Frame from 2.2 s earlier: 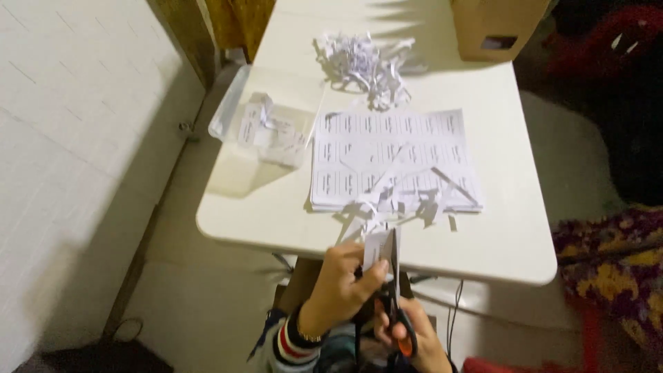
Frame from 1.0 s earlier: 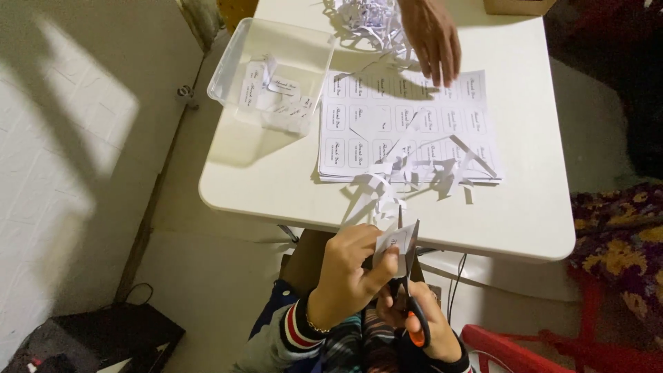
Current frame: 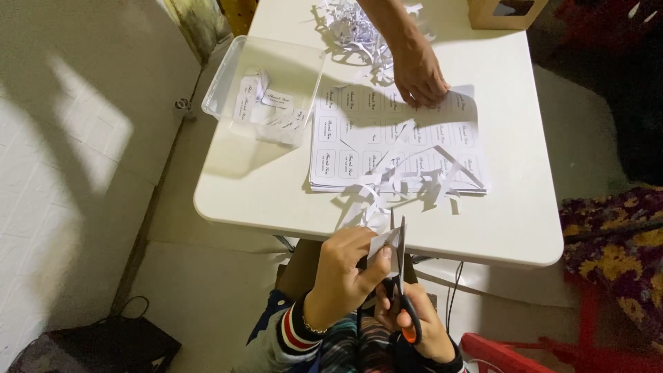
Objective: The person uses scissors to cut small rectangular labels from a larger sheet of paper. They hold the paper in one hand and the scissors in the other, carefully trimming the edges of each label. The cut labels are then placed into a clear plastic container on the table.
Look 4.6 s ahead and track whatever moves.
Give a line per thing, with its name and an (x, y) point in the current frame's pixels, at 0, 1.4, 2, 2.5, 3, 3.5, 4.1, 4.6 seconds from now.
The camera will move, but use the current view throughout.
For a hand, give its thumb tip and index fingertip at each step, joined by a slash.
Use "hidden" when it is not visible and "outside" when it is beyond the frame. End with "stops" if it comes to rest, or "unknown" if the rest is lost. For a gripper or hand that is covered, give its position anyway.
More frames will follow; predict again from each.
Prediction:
black and orange scissors: (399, 278) (396, 276) (397, 276) (399, 277) (409, 275) (407, 274) (398, 266) (412, 151)
small white printed paper label: (385, 250) (381, 250) (381, 250) (383, 250) (397, 250) (392, 248) (386, 238) (399, 110)
left hand: (388, 247)/(366, 267) (385, 245)/(364, 264) (385, 248)/(371, 264) (388, 247)/(374, 263) (398, 256)/(372, 271) (390, 247)/(379, 258) (392, 234)/(384, 237) (404, 107)/(405, 120)
right hand: (403, 314)/(388, 311) (400, 312)/(386, 310) (398, 313)/(387, 311) (401, 311)/(388, 309) (409, 306)/(398, 305) (404, 303)/(395, 304) (393, 293)/(384, 289) (401, 171)/(397, 183)

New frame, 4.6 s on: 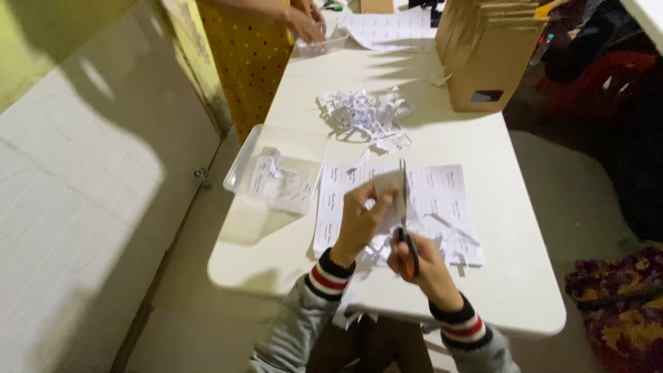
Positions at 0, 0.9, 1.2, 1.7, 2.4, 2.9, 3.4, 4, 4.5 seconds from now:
black and orange scissors: (404, 226) (393, 183) (393, 177) stops
small white printed paper label: (388, 193) (385, 155) (385, 153) (386, 158) stops
left hand: (393, 191)/(395, 200) (387, 152)/(377, 166) (390, 153)/(384, 165) (390, 155)/(386, 167) stops
right hand: (395, 244)/(393, 254) (392, 184)/(382, 202) (395, 180)/(378, 201) (396, 179)/(383, 198) (397, 181)/(382, 199) (397, 182)/(382, 200) (395, 182)/(382, 201) (393, 181)/(383, 199) (392, 178)/(386, 198)

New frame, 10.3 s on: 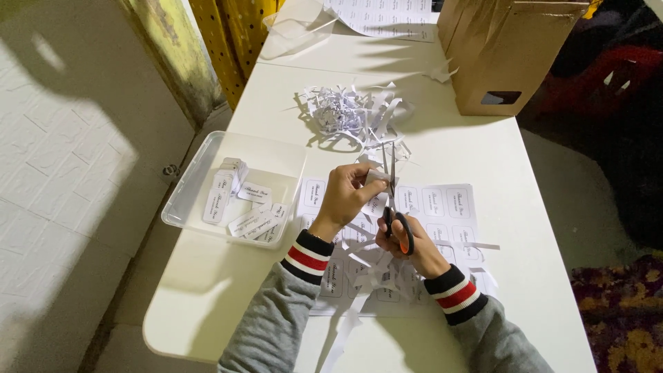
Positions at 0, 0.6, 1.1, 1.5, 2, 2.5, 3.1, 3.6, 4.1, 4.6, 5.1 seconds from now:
small white printed paper label: (377, 184) (373, 184) (374, 181) (375, 179) (374, 173) (374, 175) (372, 173) (369, 172) (367, 170) stops
left hand: (387, 182)/(386, 188) (385, 183)/(383, 189) (378, 178)/(383, 177) (391, 184)/(385, 180) (388, 179)/(387, 177) (389, 182)/(388, 182) (387, 178)/(385, 179) (385, 178)/(383, 179) (381, 174)/(379, 175) stops

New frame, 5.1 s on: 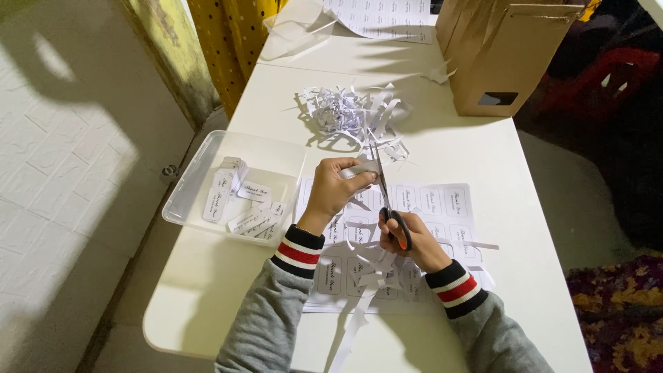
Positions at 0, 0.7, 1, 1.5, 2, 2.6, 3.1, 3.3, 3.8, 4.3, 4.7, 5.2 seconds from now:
black and orange scissors: (386, 201) (386, 200) (385, 199) (385, 200) (384, 200) (386, 197) (470, 168) (453, 172) (395, 196) (390, 198) (389, 198) (395, 200)
small white printed paper label: (360, 169) (360, 168) (358, 168) (357, 169) (357, 169) (359, 167) (468, 134) (446, 135) (365, 168) (362, 171) (361, 172) (371, 176)
left hand: (379, 174)/(375, 174) (376, 174)/(373, 175) (379, 174)/(375, 175) (379, 174)/(374, 175) (378, 173)/(374, 173) (377, 171)/(374, 170) (384, 176)/(387, 178) (388, 182)/(390, 189) (383, 167)/(382, 175) (378, 166)/(377, 168) (376, 167)/(376, 170) (384, 176)/(387, 175)
right hand: (385, 217)/(383, 233) (384, 216)/(384, 233) (382, 216)/(384, 234) (383, 217)/(385, 235) (382, 216)/(385, 235) (384, 212)/(387, 229) (481, 169)/(452, 189) (458, 170)/(438, 191) (390, 213)/(394, 229) (385, 217)/(387, 232) (386, 218)/(386, 231) (396, 214)/(387, 232)

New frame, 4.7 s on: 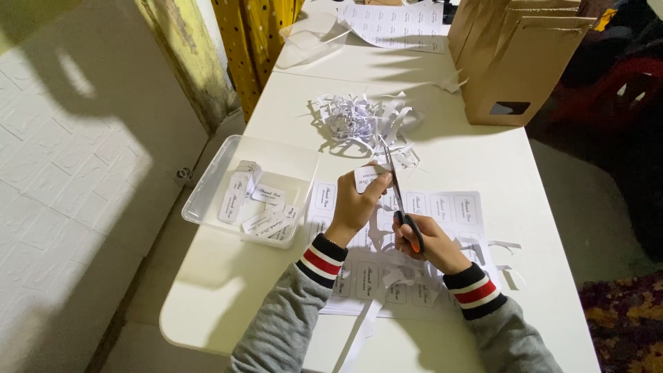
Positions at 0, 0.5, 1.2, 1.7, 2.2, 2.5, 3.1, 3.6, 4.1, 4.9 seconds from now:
small white printed paper label: (373, 177) (383, 181) (391, 186) (392, 188) (392, 188) (392, 188) (392, 189) (392, 189) (391, 188) (387, 187)
left hand: (387, 173)/(387, 175) (395, 181)/(398, 180) (411, 186)/(409, 190) (412, 187)/(411, 191) (410, 188)/(409, 193) (411, 187)/(409, 193) (411, 188)/(407, 197) (414, 188)/(407, 199) (411, 187)/(409, 193) (401, 182)/(404, 186)
right hand: (397, 222)/(396, 235) (407, 219)/(397, 236) (415, 220)/(396, 231) (419, 222)/(396, 232) (420, 221)/(398, 230) (422, 219)/(397, 228) (422, 220)/(397, 230) (419, 220)/(399, 231) (415, 219)/(399, 231) (412, 217)/(403, 232)

